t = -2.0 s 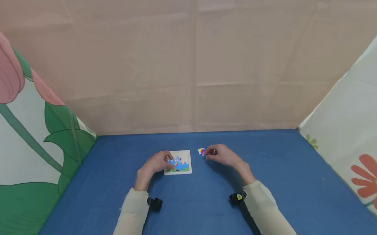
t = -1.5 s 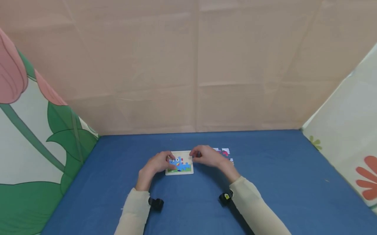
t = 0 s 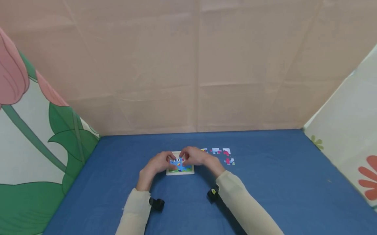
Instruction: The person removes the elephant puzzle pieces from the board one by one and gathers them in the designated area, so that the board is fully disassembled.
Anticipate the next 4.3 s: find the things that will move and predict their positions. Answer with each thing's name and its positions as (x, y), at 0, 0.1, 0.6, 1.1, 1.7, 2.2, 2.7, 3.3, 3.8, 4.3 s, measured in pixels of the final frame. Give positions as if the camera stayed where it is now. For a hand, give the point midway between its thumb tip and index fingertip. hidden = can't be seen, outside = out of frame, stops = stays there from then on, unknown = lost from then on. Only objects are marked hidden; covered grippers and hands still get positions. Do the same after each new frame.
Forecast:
blue puzzle piece with elephant eye: (180, 161) (180, 161) (180, 160) (183, 159) (191, 160) (199, 159) (205, 159) (212, 159) (216, 160) (217, 160)
right hand: (188, 161) (188, 161) (188, 159) (191, 157) (199, 157) (207, 155) (212, 155) (219, 155) (224, 156) (225, 157)

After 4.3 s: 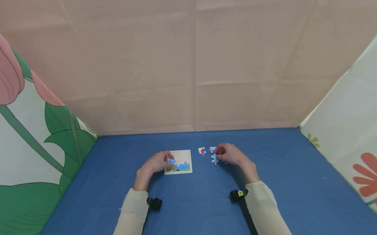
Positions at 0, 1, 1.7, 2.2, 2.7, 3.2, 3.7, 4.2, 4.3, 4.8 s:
right hand: (223, 156) (224, 156) (223, 156) (214, 155) (206, 156) (194, 158) (186, 158) (183, 159) stops

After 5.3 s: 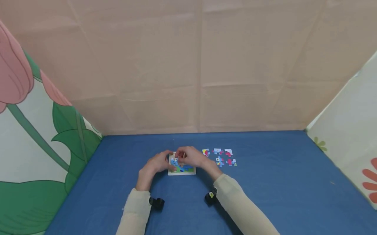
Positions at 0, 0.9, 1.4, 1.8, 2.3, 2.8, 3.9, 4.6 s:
light blue puzzle piece with elephant trunk: (175, 161) (186, 161) (193, 161) (199, 160) (202, 161) (207, 163) stops
left hand: (181, 161) (181, 161) (181, 161) (181, 161) (181, 161) (183, 163) (184, 168) (184, 168)
right hand: (184, 159) (195, 159) (203, 159) (208, 159) (212, 160) (216, 160) (216, 160) (201, 164)

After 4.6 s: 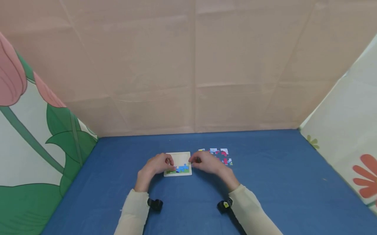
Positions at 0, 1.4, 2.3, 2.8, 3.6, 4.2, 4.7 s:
blue and green corner puzzle piece: (185, 169) (185, 169) (189, 167) (200, 166) (215, 167) (225, 168) (231, 171)
right hand: (197, 164) (192, 168) (197, 163) (208, 162) (223, 163) (232, 163) (238, 167)

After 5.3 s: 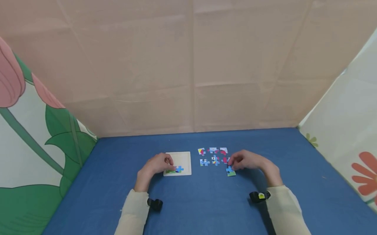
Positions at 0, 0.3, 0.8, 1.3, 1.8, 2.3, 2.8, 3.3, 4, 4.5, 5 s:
blue and green puzzle piece with elephant legs: (178, 170) (178, 170) (178, 170) (178, 170) (178, 170) (178, 170) (178, 170) (177, 170) (177, 169) (184, 169) (191, 169)
right hand: (238, 167) (235, 165) (223, 163) (209, 165) (196, 166) (188, 167) (186, 169) (186, 169) (187, 167) (193, 166) (200, 167)

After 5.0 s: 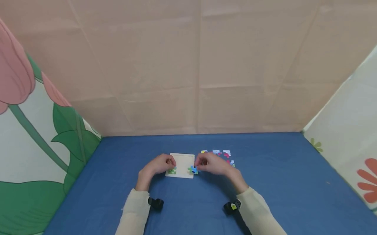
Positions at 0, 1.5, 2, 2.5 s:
blue and green puzzle piece with elephant legs: (193, 170) (218, 174) stops
right hand: (203, 168) (228, 170) (229, 171) (226, 168)

